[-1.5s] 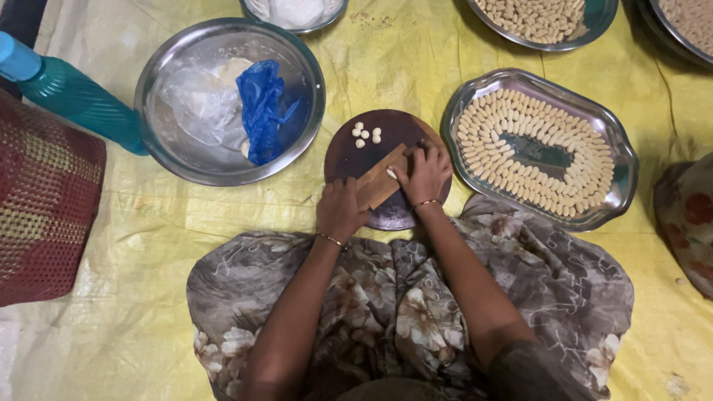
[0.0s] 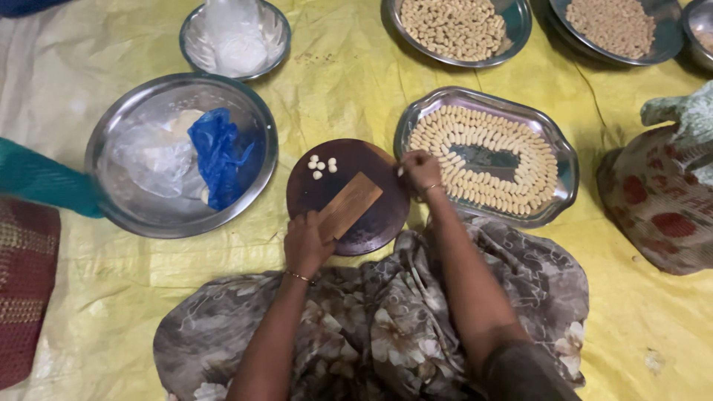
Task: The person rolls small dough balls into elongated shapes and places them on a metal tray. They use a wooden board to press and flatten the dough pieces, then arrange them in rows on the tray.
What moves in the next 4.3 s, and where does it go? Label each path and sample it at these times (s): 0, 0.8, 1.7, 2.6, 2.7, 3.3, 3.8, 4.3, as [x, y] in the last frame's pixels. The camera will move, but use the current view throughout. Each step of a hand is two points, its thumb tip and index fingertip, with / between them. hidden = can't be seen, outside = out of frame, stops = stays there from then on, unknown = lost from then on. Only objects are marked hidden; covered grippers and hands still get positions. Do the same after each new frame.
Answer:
left hand: [334, 242]/[318, 220] [332, 242]/[319, 215] [334, 238]/[315, 219] [329, 255]/[324, 253] [328, 256]/[323, 253] [334, 305]/[326, 294] [322, 253]/[307, 230] [316, 243]/[308, 224]
right hand: [406, 161]/[403, 160] [471, 158]/[476, 158] [456, 142]/[458, 141] [439, 253]/[442, 244] [441, 253]/[444, 244] [415, 274]/[414, 267] [333, 181]/[334, 175] [324, 178]/[321, 171]

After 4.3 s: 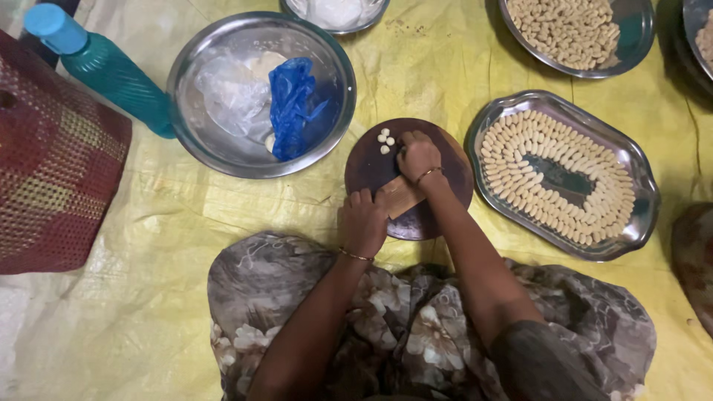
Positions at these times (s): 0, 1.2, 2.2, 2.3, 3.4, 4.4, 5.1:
small dough piece: hidden [405, 180] [428, 171] [428, 171] hidden hidden hidden
right hand: [401, 151]/[401, 143] [403, 180]/[425, 166] [440, 161]/[450, 155] [447, 157]/[450, 155] [555, 171]/[556, 174] [481, 140]/[478, 133] [417, 147]/[415, 138]

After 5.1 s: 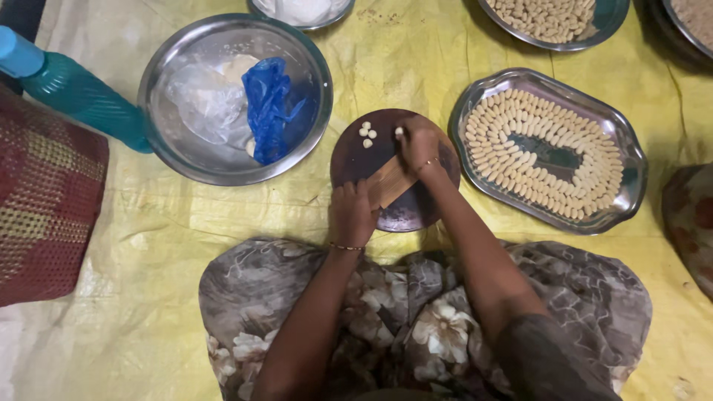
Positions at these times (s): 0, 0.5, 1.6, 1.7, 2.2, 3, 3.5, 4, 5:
small dough piece: [399, 131] [389, 181] [404, 165] [407, 164] [414, 163] hidden hidden hidden hidden
right hand: [401, 134]/[398, 126] [380, 189]/[394, 172] [405, 163]/[428, 146] [408, 162]/[431, 146] [420, 148]/[425, 145] [537, 142]/[538, 142] [541, 154]/[545, 157] [536, 156]/[542, 156] [361, 151]/[366, 141]

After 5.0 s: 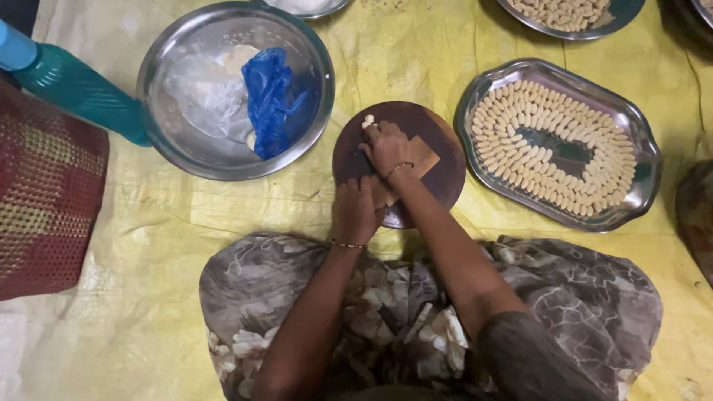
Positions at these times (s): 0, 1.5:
right hand: [362, 146]/[367, 135] [405, 162]/[423, 145]

